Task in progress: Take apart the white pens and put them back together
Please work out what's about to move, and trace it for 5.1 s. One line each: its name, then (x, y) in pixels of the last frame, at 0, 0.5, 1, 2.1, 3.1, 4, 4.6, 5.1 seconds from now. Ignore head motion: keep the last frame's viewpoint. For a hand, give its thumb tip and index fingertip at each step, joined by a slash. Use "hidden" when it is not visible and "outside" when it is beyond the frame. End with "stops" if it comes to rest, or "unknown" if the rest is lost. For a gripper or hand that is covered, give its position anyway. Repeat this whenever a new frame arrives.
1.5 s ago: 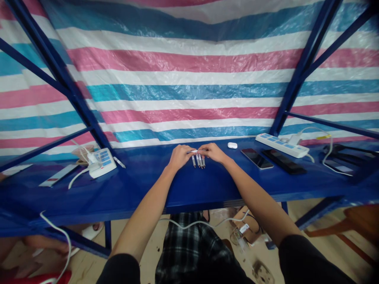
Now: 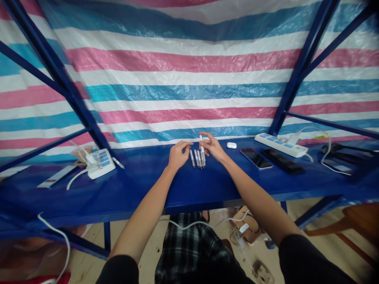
white pen: (202, 148) (209, 158) (212, 161) stops
white pen: (203, 162) (203, 162) (202, 158) (198, 148) (196, 149) (196, 150) (195, 151) (190, 153)
left hand: (188, 147)/(194, 145) (196, 155)/(200, 154) (200, 159)/(200, 159) (195, 150)/(197, 147) (196, 151)/(197, 149) (196, 153)/(197, 150) stops
right hand: (199, 142)/(198, 134) (206, 153)/(206, 144) (202, 155)/(205, 156) (198, 145)/(202, 151) (196, 149)/(199, 146) (196, 151)/(198, 148) (197, 150)/(197, 148) (199, 150)/(198, 148)

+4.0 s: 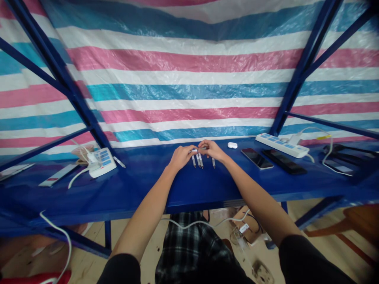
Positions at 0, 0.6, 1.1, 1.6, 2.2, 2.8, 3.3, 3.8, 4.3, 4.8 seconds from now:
white pen: (197, 150) (196, 150) (191, 152) (188, 151) (189, 152) (188, 150) (188, 148) (190, 148) stops
left hand: (197, 152)/(198, 150) (196, 152)/(197, 150) (194, 151)/(195, 151) (192, 151)/(193, 151) (194, 150)/(194, 151) (194, 150)/(194, 151) (188, 150)/(192, 149) (191, 150)/(195, 146) (194, 152)/(198, 147) (195, 152)/(197, 148)
right hand: (197, 151)/(199, 147) (198, 150)/(198, 148) (200, 150)/(199, 147) (204, 148)/(203, 145) (199, 147)/(199, 149) (200, 146)/(201, 146) (205, 143)/(206, 143) (202, 146)/(203, 145) (200, 148)/(200, 147) (199, 147)/(200, 148)

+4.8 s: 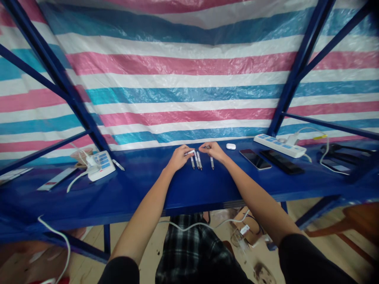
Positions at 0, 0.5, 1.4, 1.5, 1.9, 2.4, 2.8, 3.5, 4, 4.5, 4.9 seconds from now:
white pen: (189, 152) (187, 152) (195, 152) (194, 151) (195, 151) (193, 153) (193, 153) (194, 152) (195, 150) (196, 152) (198, 150)
left hand: (193, 154)/(196, 150) (190, 152)/(192, 149) (196, 154)/(194, 152) (195, 153)/(194, 152) (195, 153)/(194, 152) (195, 154)/(193, 152) (195, 154)/(193, 153) (195, 154)/(194, 153) (194, 150)/(192, 145) (194, 149)/(189, 136) (189, 143)/(188, 138)
right hand: (198, 149)/(199, 149) (204, 147)/(202, 146) (196, 154)/(196, 151) (196, 154)/(196, 150) (195, 154)/(195, 151) (195, 152)/(196, 153) (194, 153)/(195, 155) (195, 154)/(195, 154) (196, 151)/(196, 155) (195, 154)/(189, 145) (196, 149)/(194, 136)

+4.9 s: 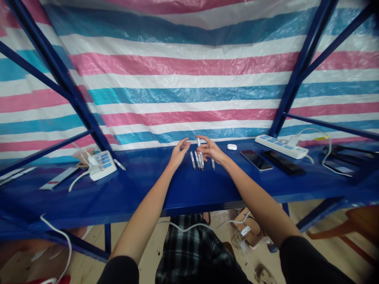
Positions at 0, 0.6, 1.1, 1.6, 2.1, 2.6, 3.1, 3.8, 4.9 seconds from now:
white pen: (200, 151) (207, 153) (209, 163) stops
white pen: (201, 164) (201, 164) (201, 164) (201, 162) (197, 150) (197, 154) (196, 151) (196, 152) (194, 154)
left hand: (190, 144)/(189, 138) (196, 153)/(198, 151) (199, 161)/(199, 160) (198, 159)/(198, 160) (198, 153)/(201, 149) (200, 155)/(199, 155) (197, 153)/(197, 150) (197, 154)/(197, 153) (196, 154)/(197, 154)
right hand: (197, 150)/(195, 137) (202, 150)/(203, 141) (201, 157)/(204, 158) (198, 161)/(203, 161) (198, 151)/(199, 154) (197, 151)/(202, 157) (197, 152)/(199, 149) (197, 153)/(198, 148) (196, 152)/(197, 151)

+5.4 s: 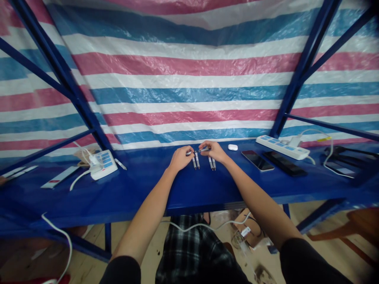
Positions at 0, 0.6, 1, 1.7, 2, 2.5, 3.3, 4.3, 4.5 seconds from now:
right hand: (201, 154)/(200, 149) (206, 149)/(206, 144) (207, 140)/(205, 142) (201, 146)/(201, 147) (205, 143)/(205, 144) (205, 143)/(206, 144) (200, 147)/(201, 149) (205, 148)/(204, 145) (204, 149)/(204, 146)

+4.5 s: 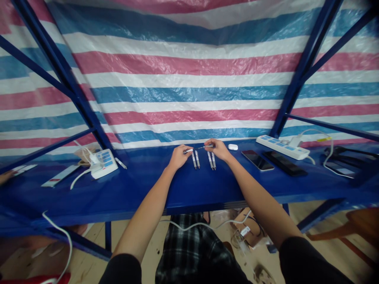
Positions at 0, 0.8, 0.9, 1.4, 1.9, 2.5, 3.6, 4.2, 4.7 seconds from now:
white pen: (189, 151) (197, 151) stops
right hand: (205, 148)/(204, 145) (199, 153)/(200, 149) (199, 153)/(199, 150) (198, 152)/(198, 154) stops

